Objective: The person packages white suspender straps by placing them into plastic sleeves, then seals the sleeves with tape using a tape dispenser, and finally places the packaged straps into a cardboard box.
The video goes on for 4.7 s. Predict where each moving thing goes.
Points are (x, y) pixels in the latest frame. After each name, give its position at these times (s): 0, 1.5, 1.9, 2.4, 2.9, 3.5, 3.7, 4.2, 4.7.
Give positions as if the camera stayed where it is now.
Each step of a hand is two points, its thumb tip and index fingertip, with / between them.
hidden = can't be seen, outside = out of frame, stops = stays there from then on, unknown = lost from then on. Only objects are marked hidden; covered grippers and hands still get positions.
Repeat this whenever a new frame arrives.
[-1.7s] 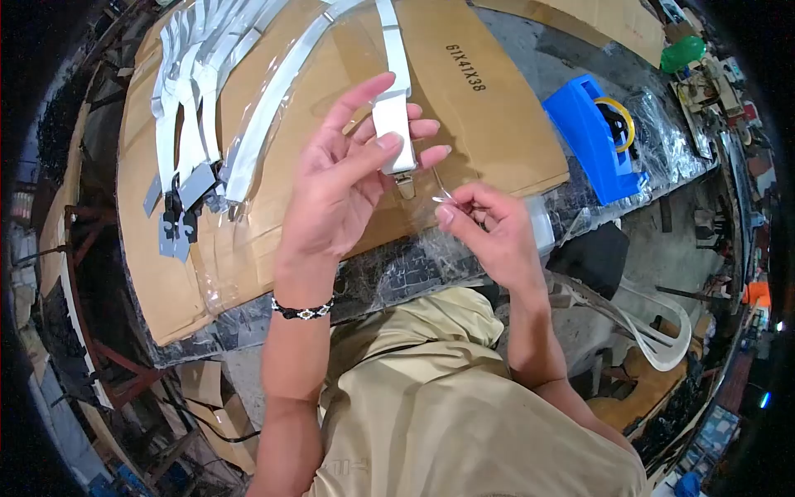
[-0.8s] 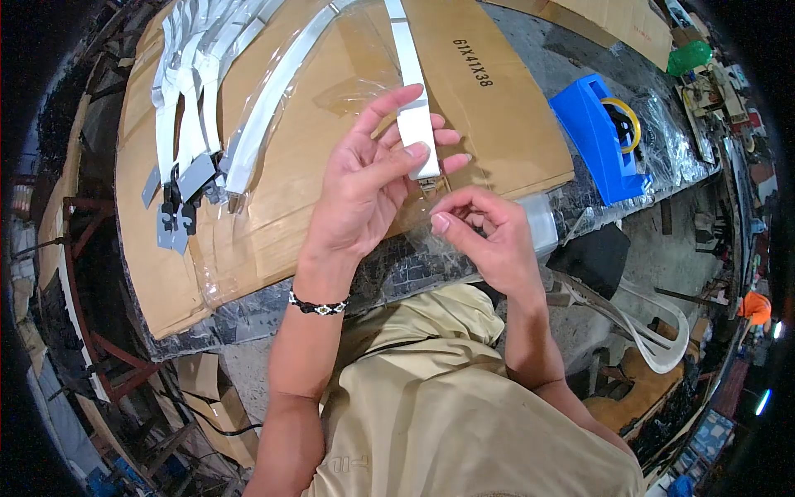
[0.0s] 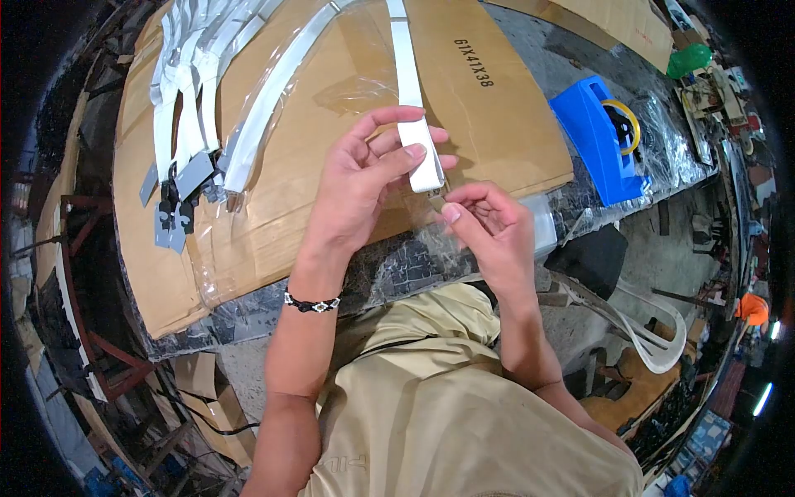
white suspender straps: (404, 56) (406, 65) (404, 74) (408, 77) (422, 78) (423, 85) (425, 88) (422, 86) (432, 79)
clear plastic sleeve: (441, 239) (447, 242) (444, 238) (449, 238) (473, 265) (470, 283) stops
left hand: (422, 145)/(422, 115) (426, 153)/(432, 129) (417, 146)/(407, 118) (411, 146)/(408, 136) (383, 25)/outside (408, 19)/(391, 8) (420, 24)/(408, 15) (387, 20)/(387, 16) outside
right hand: (446, 212)/(446, 201) (450, 189)/(451, 183) (446, 200)/(447, 195) (445, 189)/(440, 187) (466, 227)/(463, 224) (459, 245)/(457, 246) (462, 247)/(460, 248) stops

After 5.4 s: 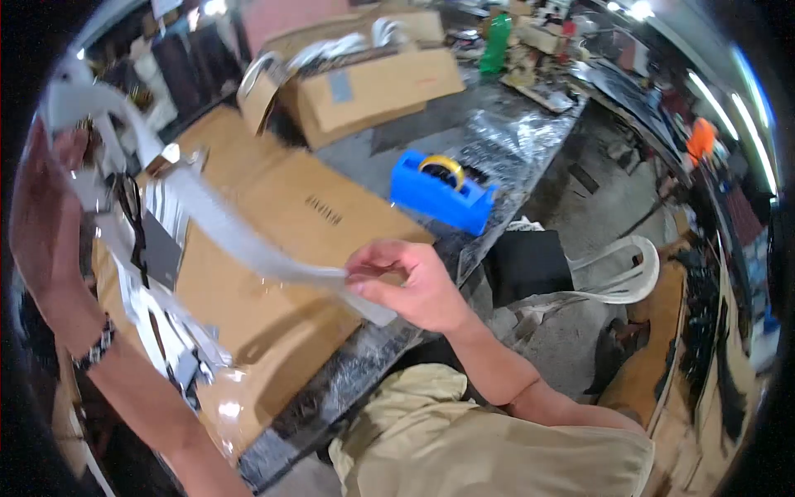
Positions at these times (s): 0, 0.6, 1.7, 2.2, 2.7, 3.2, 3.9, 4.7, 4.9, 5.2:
white suspender straps: (180, 186) (248, 51) (291, 94) (251, 89) (222, 61) (227, 29) (230, 29) (202, 74) (192, 105) (192, 118)
clear plastic sleeve: (373, 311) (418, 358) (437, 311) (382, 304) (348, 288) (349, 307) (405, 285) (383, 294) (344, 285) (305, 291)
right hand: (353, 284)/(353, 273) (390, 286)/(382, 273) (405, 230)/(403, 222) (344, 155)/(348, 155) (318, 220)/(312, 161) (304, 190)/(301, 187) (315, 165)/(299, 159) (268, 158)/(269, 148) (261, 161)/(261, 152) (232, 171)/(232, 164)

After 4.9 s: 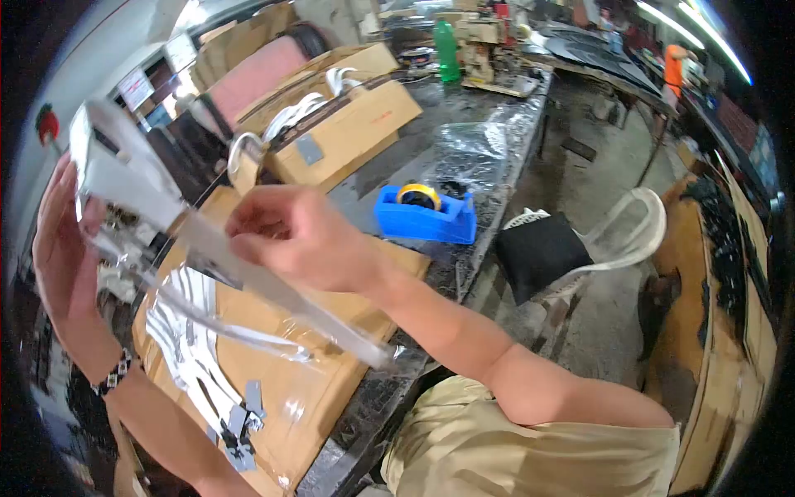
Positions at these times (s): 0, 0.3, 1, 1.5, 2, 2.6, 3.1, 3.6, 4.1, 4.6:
white suspender straps: (184, 224) (187, 232) (197, 234) (199, 237) (194, 229) (170, 201) (157, 218) (170, 219) (166, 221) (182, 227)
clear plastic sleeve: (317, 317) (287, 326) (279, 327) (295, 317) (311, 326) (294, 324) (275, 331) (291, 309) (303, 311) (336, 340)
left hand: (72, 212)/(70, 161) (80, 195)/(92, 162) (94, 198)/(106, 183) (94, 188)/(108, 171) (83, 187)/(99, 166) (55, 171)/(73, 140) (53, 187)/(72, 154) (50, 220)/(47, 182) (63, 208)/(63, 178) (59, 223)/(58, 194)
right hand: (237, 248)/(237, 241) (221, 259)/(222, 253) (214, 252)/(210, 225) (228, 262)/(228, 229) (281, 307)/(271, 290) (237, 259)/(236, 250) (215, 270)/(211, 256) (221, 256)/(216, 245) (213, 264)/(216, 261) (237, 270)/(244, 274)

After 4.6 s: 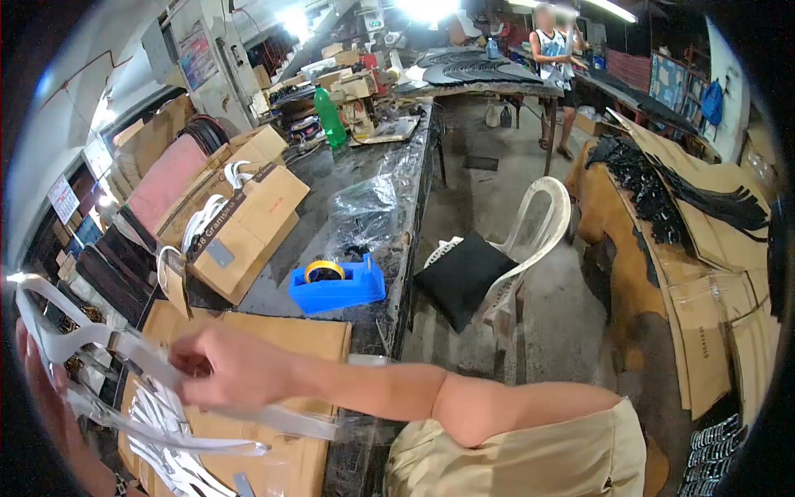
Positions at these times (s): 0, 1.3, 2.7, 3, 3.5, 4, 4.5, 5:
white suspender straps: (130, 350) (104, 385) (102, 427) (120, 425) (149, 430) (142, 413) (133, 402) (138, 399)
clear plastic sleeve: (267, 416) (258, 426) (238, 464) (230, 452) (236, 451) (239, 440) (231, 437) (248, 432)
right hand: (177, 378)/(184, 380) (134, 403)/(141, 399) (121, 438)/(120, 419) (128, 428)/(118, 401) (161, 437)/(148, 408) (173, 437)/(174, 430) (141, 431)/(133, 418) (196, 439)/(174, 414)

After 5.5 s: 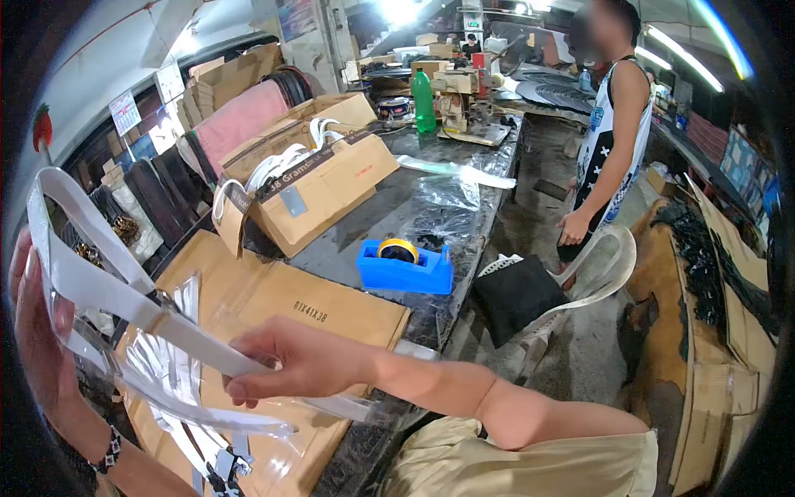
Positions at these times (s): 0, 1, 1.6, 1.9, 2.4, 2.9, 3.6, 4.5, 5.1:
white suspender straps: (164, 323) (189, 310) (199, 308) (211, 288) (220, 296) (216, 287) (233, 280) (177, 251) (200, 277)
clear plastic sleeve: (317, 400) (279, 390) (315, 385) (322, 373) (336, 378) (356, 377) (377, 373) (348, 370) (276, 371)
left hand: (43, 283)/(41, 251) (75, 232)/(91, 217) (89, 226)/(98, 218) (100, 232)/(112, 227) (106, 222)/(116, 219) (111, 210)/(122, 205) (116, 181)/(127, 157) (80, 156)/(97, 125) (77, 165)/(103, 145)
right hand: (234, 394)/(237, 395) (210, 341)/(216, 344) (221, 350)/(232, 340) (214, 322)/(226, 319) (223, 323)/(230, 334) (234, 318)/(234, 325) (256, 320)/(251, 327) (193, 270)/(182, 263) (226, 283)/(195, 245)

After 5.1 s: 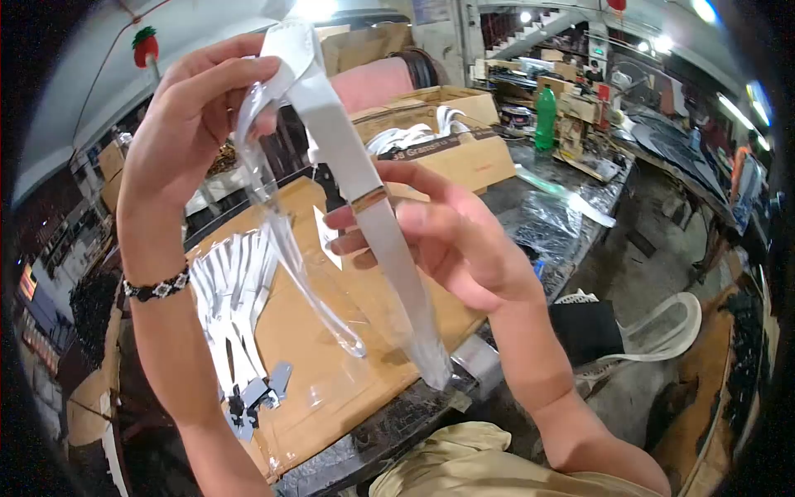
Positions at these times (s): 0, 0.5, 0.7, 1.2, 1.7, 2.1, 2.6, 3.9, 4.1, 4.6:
white suspender straps: (368, 199) (358, 170) (343, 170) (320, 152) (318, 177) (318, 179) (332, 182) (306, 203) (307, 204) (314, 185)
clear plastic sleeve: (410, 304) (409, 304) (401, 315) (365, 281) (373, 291) (368, 287) (378, 284) (361, 274) (359, 277) (371, 265)
left hand: (261, 56)/(287, 53) (246, 36)/(277, 23) (219, 34)/(253, 20) (218, 67)/(242, 62) (237, 112)/(224, 86) (251, 125)/(269, 120) (306, 176)/(298, 155) (243, 59)/(226, 72) (244, 48)/(237, 70) (221, 48)/(220, 59)
right hand: (407, 209)/(362, 173) (373, 245)/(357, 238) (360, 246)/(346, 237) (328, 192)/(323, 191) (332, 211)/(324, 216) (329, 208)/(321, 212) (327, 196)/(313, 201) (458, 379)/(455, 385) (458, 373)/(455, 384) (450, 374)/(443, 380)

